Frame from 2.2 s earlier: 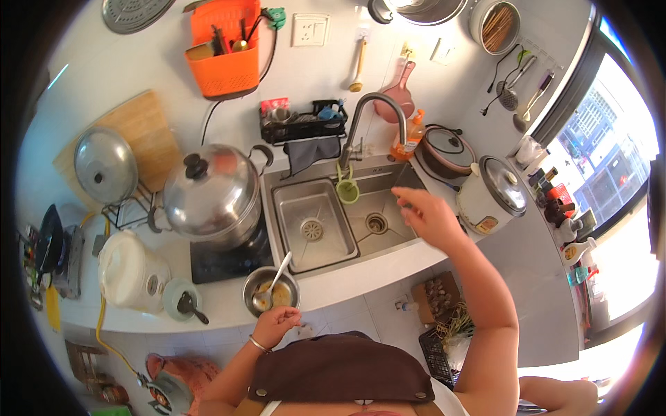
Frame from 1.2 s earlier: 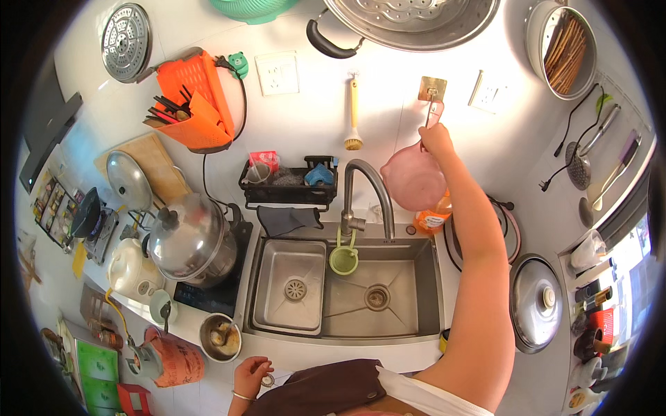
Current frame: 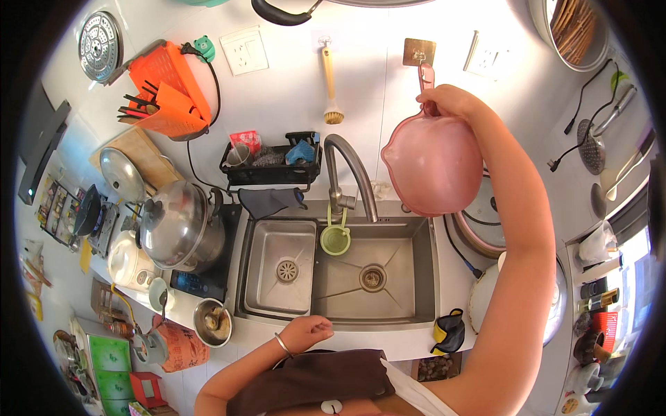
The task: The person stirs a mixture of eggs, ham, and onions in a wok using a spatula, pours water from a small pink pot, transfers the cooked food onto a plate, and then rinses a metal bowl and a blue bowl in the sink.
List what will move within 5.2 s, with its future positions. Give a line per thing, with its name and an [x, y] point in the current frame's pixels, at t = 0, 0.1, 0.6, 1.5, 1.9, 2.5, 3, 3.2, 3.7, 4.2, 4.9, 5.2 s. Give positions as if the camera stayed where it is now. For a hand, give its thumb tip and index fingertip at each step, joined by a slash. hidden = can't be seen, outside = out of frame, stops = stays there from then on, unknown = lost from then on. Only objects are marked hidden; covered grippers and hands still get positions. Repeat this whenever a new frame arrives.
small pink plastic pot: [434, 161] [437, 155] [420, 242] [360, 262] [347, 269] [321, 304] [155, 373] [139, 392] [126, 406] [107, 394] [70, 341] [53, 280]
left hand: [330, 334]/[329, 327] [330, 335]/[330, 329] [334, 329]/[342, 326] [343, 320]/[356, 295] [344, 319]/[354, 294] [318, 340]/[331, 313] [204, 407]/[199, 382] outside/[176, 399] outside outside/[136, 413] [88, 367]/[88, 357] [58, 298]/[59, 289]
right hand: [417, 99]/[428, 109] [418, 95]/[428, 107] [427, 207]/[436, 208] [368, 194]/[361, 187] [372, 193]/[367, 182] [368, 179]/[368, 171] [331, 232]/[329, 226] [231, 295]/[228, 286] [221, 376]/[226, 371] [158, 378]/[159, 375] [165, 366]/[167, 361] [169, 362]/[174, 361]

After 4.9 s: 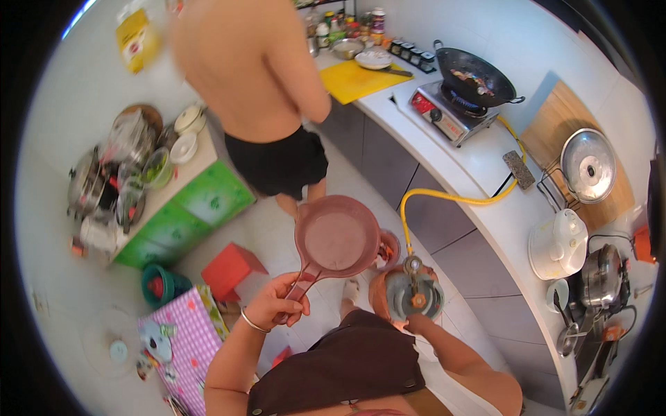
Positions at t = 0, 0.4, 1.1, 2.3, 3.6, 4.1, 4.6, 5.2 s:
small pink plastic pot: [337, 237] [413, 70] [437, 26] [483, 40] [428, 22] [430, 22] [432, 23] [426, 21]
metal spatula with dark handle: hidden hidden [480, 97] [480, 97] [496, 84] [482, 72] [495, 82] [497, 78]
egg, ham and onion mixture: [471, 81] [471, 81] [471, 81] [471, 81] [462, 71] [456, 65] [457, 59] [453, 64]
left hand: [299, 307]/[311, 278] [374, 98]/[386, 91] [424, 36]/[427, 31] [472, 42]/[473, 41] [401, 21]/[413, 27] [403, 20]/[414, 26] [405, 21]/[416, 26] [399, 20]/[410, 25]
right hand: [403, 329]/[406, 323] [388, 316]/[391, 316] [361, 284]/[363, 286] [471, 96]/[480, 84] [506, 76]/[507, 78] [499, 63]/[492, 56] [509, 74]/[505, 69] [513, 67]/[512, 67]

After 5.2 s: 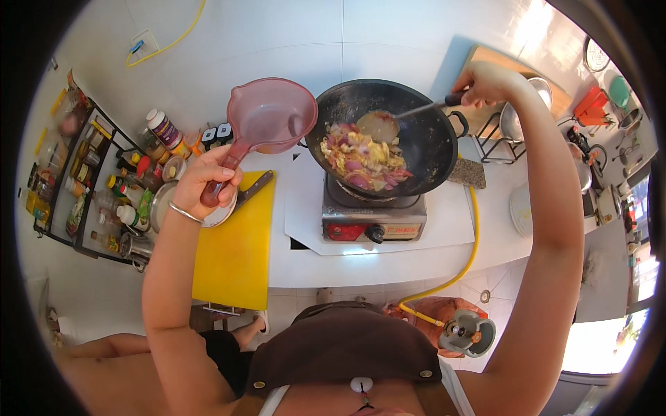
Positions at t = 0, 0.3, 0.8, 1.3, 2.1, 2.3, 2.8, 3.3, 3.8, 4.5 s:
small pink plastic pot: [272, 115] [277, 114] [285, 111] [291, 116] [292, 118] [312, 116] [403, 108] [410, 80] [344, 66] [328, 115]
metal spatula with dark handle: [418, 110] [397, 122] [437, 146] [454, 144] [469, 146] [446, 142] [468, 184] [469, 190] [472, 188] [476, 164]
egg, ham and onion mixture: [364, 156] [374, 161] [382, 151] [381, 155] stops
left hand: [228, 170]/[247, 148] [231, 169]/[250, 144] [239, 164]/[259, 140] [245, 168]/[264, 147] [241, 175]/[263, 151] [259, 168]/[281, 147] [367, 146]/[377, 136] [393, 115]/[386, 93] [329, 101]/[327, 94] [295, 178]/[309, 154]
right hand: [466, 103]/[456, 98] [451, 123]/[432, 108] [493, 152]/[474, 139] [519, 157]/[498, 142] [535, 161]/[516, 143] [494, 154]/[476, 139] [519, 214]/[505, 200] [519, 228]/[503, 207] [520, 220]/[510, 202] [531, 195]/[524, 171]

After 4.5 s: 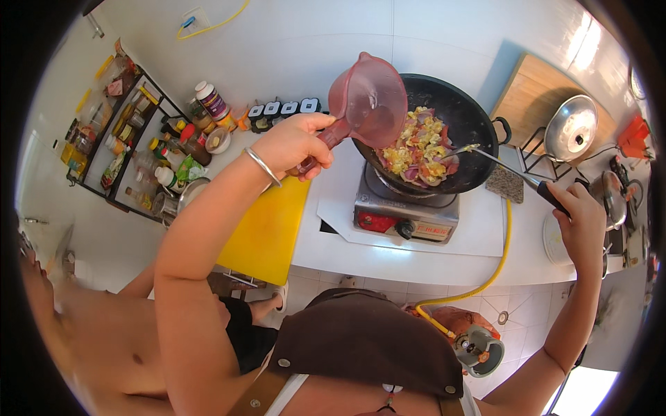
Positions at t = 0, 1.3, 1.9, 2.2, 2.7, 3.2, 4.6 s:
small pink plastic pot: [367, 102] [284, 176] [292, 216] [274, 223] [264, 214] stops
metal spatula with dark handle: [510, 170] [452, 120] [471, 113] [464, 117] [432, 95] [508, 164] [471, 184]
egg, ham and onion mixture: [418, 149] [416, 141] [397, 136] [409, 136] [412, 154] [425, 153] [416, 145]
left hand: [328, 157]/[346, 137] [263, 241]/[272, 214] [278, 264]/[285, 244] [270, 268]/[275, 250] [264, 257]/[267, 245] [266, 257]/[266, 249] [243, 231]/[230, 217]
right hand: [561, 212]/[556, 184] [505, 139]/[485, 122] [530, 140]/[521, 120] [502, 120]/[500, 121] [483, 101]/[463, 85] [570, 178]/[554, 162] [512, 335]/[508, 341]

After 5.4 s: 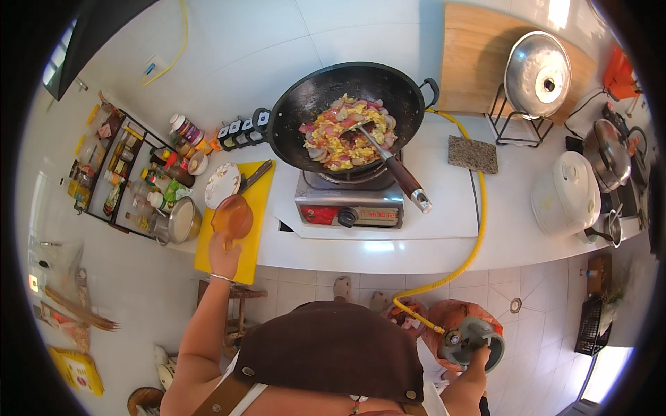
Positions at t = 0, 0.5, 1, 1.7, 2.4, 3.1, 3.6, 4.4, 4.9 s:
small pink plastic pot: [233, 217] [233, 217] [233, 217] [245, 198] [375, 269] [510, 237] [509, 210] stops
left hand: [238, 247]/[229, 233] [229, 255]/[216, 243] [242, 257]/[232, 255] [236, 248]/[233, 236] [300, 282]/[316, 269] [386, 293]/[395, 268] [313, 277]/[313, 268] [308, 268]/[309, 263] [279, 267]/[275, 267]
right hand: [479, 345]/[482, 344] [479, 348]/[485, 350] [489, 328]/[495, 326] [372, 242]/[377, 249] [359, 302]/[359, 305] [481, 265]/[479, 261] [500, 241]/[496, 237] [520, 238]/[528, 232] [362, 224]/[373, 219]

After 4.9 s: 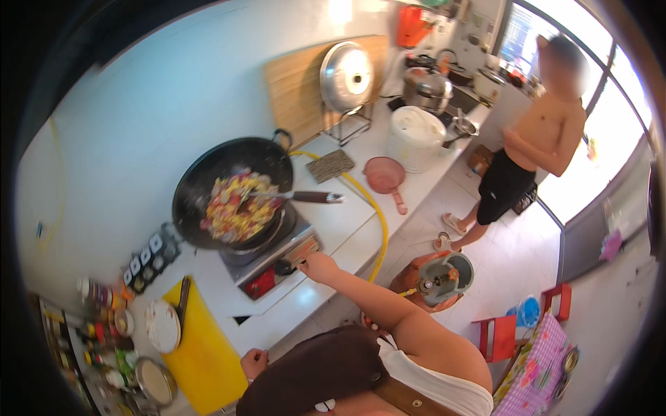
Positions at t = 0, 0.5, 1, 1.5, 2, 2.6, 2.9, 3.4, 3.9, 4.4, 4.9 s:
metal spatula with dark handle: [286, 196] [286, 196] [286, 196] [286, 196] [286, 196] [286, 196] [289, 187] [275, 179] [269, 142] [232, 161] [249, 147]
white floral plate: [162, 324] [162, 324] [162, 324] [162, 324] [168, 319] [165, 321] [156, 310] [152, 289] [154, 276] [153, 268] [157, 267]
egg, ham and onion mixture: [241, 206] [241, 206] [241, 206] [241, 206] [241, 206] [241, 206] [241, 206] [239, 198] [247, 193] [250, 206] [248, 207]
left hand: [267, 351]/[264, 354] [266, 359]/[265, 358] [241, 350]/[248, 354] [212, 349]/[216, 347] [177, 343]/[180, 342] [176, 350]/[178, 348] [167, 351]/[166, 343] [154, 334]/[152, 322] [154, 321]/[152, 306] [149, 312]/[149, 297] [152, 312]/[153, 295]
right hand: [300, 267]/[303, 259] [292, 278]/[308, 275] [278, 276]/[291, 272] [293, 266]/[309, 259] [293, 260]/[312, 270] [302, 272]/[309, 264] [338, 198]/[315, 184] [316, 154]/[296, 153] [287, 122]/[293, 120] [251, 129]/[238, 127] [256, 116]/[258, 110]

